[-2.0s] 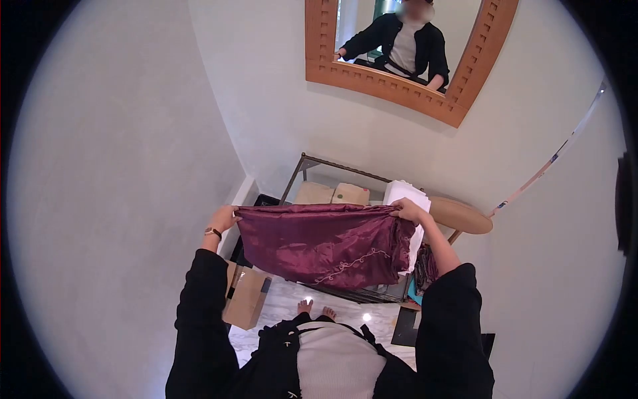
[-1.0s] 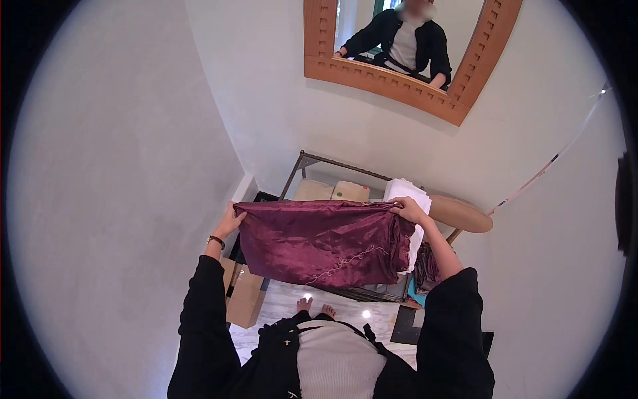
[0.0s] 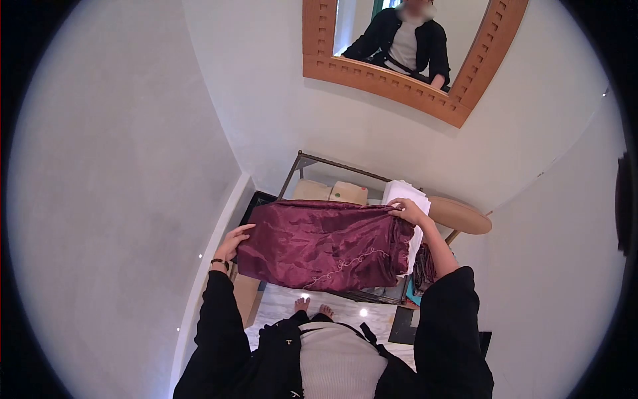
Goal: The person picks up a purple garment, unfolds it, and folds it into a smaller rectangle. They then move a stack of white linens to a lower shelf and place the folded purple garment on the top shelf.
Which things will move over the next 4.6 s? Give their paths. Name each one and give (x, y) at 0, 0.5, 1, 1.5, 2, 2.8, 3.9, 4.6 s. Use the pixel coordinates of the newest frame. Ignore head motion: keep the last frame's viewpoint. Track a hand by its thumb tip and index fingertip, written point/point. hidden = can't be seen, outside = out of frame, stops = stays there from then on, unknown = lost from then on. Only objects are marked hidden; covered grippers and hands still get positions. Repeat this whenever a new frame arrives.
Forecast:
purple embroidered satin garment: (325, 244) (360, 239) (369, 246) (370, 254) (361, 243) (318, 243) (317, 244) (316, 227)
left hand: (250, 237)/(253, 223) (352, 247)/(354, 210) (409, 268)/(417, 236) (346, 227)/(336, 213) (326, 221)/(332, 216) (282, 265)/(287, 258) (286, 289)/(292, 269) (278, 220)/(279, 221)
right hand: (389, 214)/(389, 205) (387, 216)/(382, 211) (391, 203)/(390, 213) (390, 228)/(382, 223) (386, 213)/(375, 205) (340, 285)/(324, 277) (342, 291)/(337, 263) (350, 229)/(355, 223)

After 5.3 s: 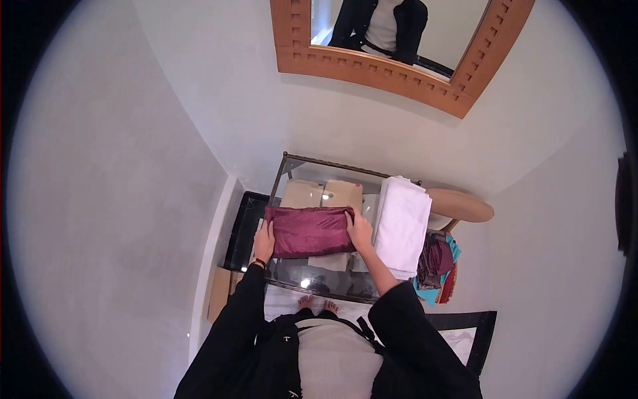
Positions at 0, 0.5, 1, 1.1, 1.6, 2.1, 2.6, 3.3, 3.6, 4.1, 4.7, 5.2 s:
purple embroidered satin garment: (310, 232) (309, 233) (314, 231) (315, 231) (344, 230) (341, 229) (326, 255) (311, 232) stops
stack of white linens: (403, 226) (403, 226) (403, 226) (403, 226) (403, 226) (403, 226) (403, 226) (402, 227) (401, 231) (394, 291) (341, 359) (291, 339)
left hand: (272, 223)/(268, 221) (270, 242)/(259, 239) (279, 248)/(281, 254) (282, 246)/(282, 251) (347, 267)/(350, 252) (333, 260)/(337, 241) (320, 249)/(319, 243) (315, 243)/(304, 235) (375, 251)/(366, 247) (376, 311)/(378, 310) (329, 383)/(330, 368) (288, 365)/(289, 350)
right hand: (345, 216)/(350, 208) (349, 215)/(364, 209) (296, 236)/(308, 219) (298, 235)/(308, 219) (380, 218)/(359, 214) (358, 227)/(364, 220) (341, 246)/(347, 241) (406, 232)/(416, 233) (405, 236)/(407, 235) (402, 299)/(392, 301) (354, 367)/(350, 365) (304, 337)/(305, 339)

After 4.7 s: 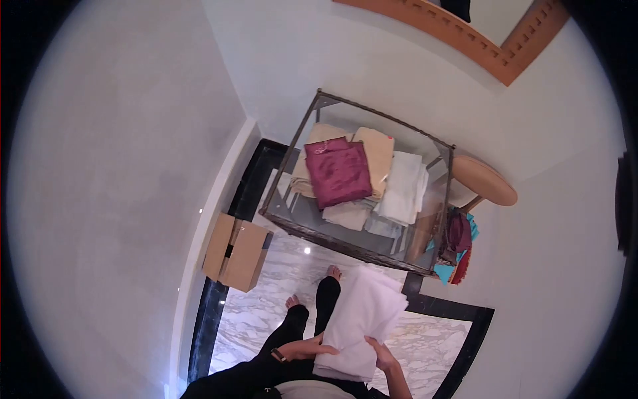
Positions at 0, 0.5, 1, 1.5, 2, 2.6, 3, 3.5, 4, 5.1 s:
stack of white linens: (360, 323) (301, 297) (303, 254) (306, 256) (302, 237) (304, 210) (304, 215) (306, 215) (314, 204) (318, 205)
left hand: (338, 353)/(338, 335) (287, 327)/(291, 310) (291, 259)/(295, 258) (297, 260)/(299, 255) (292, 236)/(293, 227) (297, 232)/(295, 221) (295, 232)/(299, 221) (305, 220)/(313, 214) (316, 207)/(322, 199) (330, 214)/(331, 196)
right hand: (366, 337)/(359, 335) (310, 297)/(309, 300) (309, 256)/(311, 254) (313, 259)/(313, 255) (312, 231)/(310, 227) (315, 200)/(325, 187) (318, 214)/(329, 202) (337, 220)/(340, 206) (342, 209)/(347, 192) (318, 299)/(308, 294)

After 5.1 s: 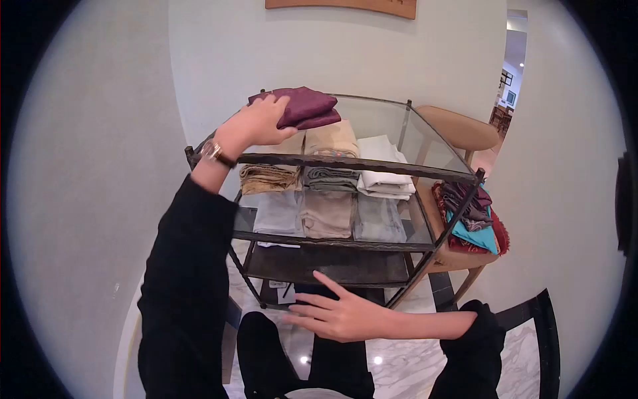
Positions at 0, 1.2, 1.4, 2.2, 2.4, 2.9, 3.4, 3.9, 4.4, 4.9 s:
purple embroidered satin garment: (301, 107) (433, 138) (443, 172) (410, 219) (403, 218) (408, 218) (407, 215) stops
dark purple satin garment: (472, 196) (472, 196) (472, 196) (472, 196) (472, 196) (472, 196) (475, 198) (479, 182) (446, 111) (423, 139)
left hand: (288, 126)/(283, 98) (426, 164)/(424, 158) (422, 223)/(440, 197) (404, 306)/(420, 273) (391, 279)/(398, 250) (401, 230)/(393, 220) (405, 242)/(394, 219) (405, 238)/(394, 218) (404, 239)/(391, 217) (402, 235)/(390, 211)
right hand: (316, 329)/(289, 314) (356, 316)/(348, 294) (478, 257)/(432, 227) (423, 236)/(417, 227) (415, 225)/(415, 217) (432, 238)/(422, 230) (477, 193)/(483, 186) (487, 188)/(489, 190) (474, 113)/(472, 106) (426, 143)/(431, 130)

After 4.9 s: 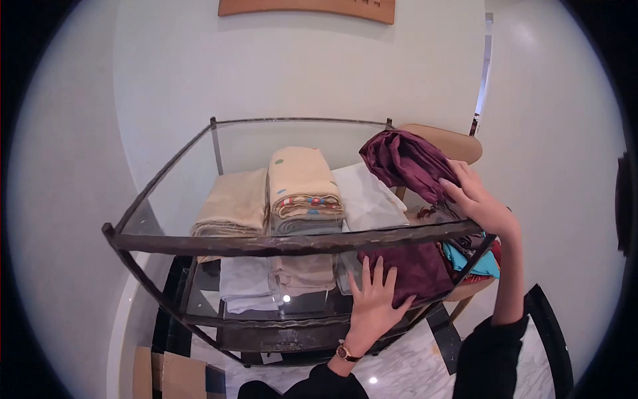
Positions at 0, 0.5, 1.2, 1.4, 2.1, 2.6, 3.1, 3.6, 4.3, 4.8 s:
purple embroidered satin garment: (407, 269) (417, 250) (425, 220) stops
dark purple satin garment: (411, 166) (425, 133) (486, 50) hidden outside outside outside outside outside outside
right hand: (445, 185)/(444, 163) (444, 185)/(453, 144) (532, 136)/(501, 134) unknown

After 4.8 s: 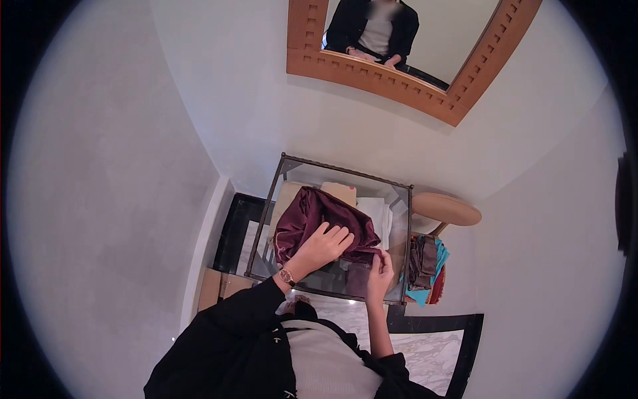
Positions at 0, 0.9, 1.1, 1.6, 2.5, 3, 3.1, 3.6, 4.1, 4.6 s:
dark purple satin garment: (323, 224) (343, 240) (332, 238) (333, 237) (347, 243) (358, 295) (363, 306) (385, 360) (391, 383) outside
left hand: (339, 248)/(349, 235) (312, 227)/(315, 222) (302, 228)/(299, 222) (312, 251)/(326, 242) (288, 245)/(278, 239) (301, 323)/(294, 314) (303, 334)/(297, 324) (307, 344)/(308, 336) (325, 383)/(332, 377) (311, 380)/(308, 373)
right hand: (375, 255)/(376, 250) (421, 276)/(422, 277) (425, 284)/(430, 282) (340, 275)/(342, 258) (401, 282)/(422, 266) (427, 318)/(455, 318) (428, 334)/(454, 339) (446, 358)/(469, 380) (454, 387)/(468, 383) (482, 394)/(483, 394)

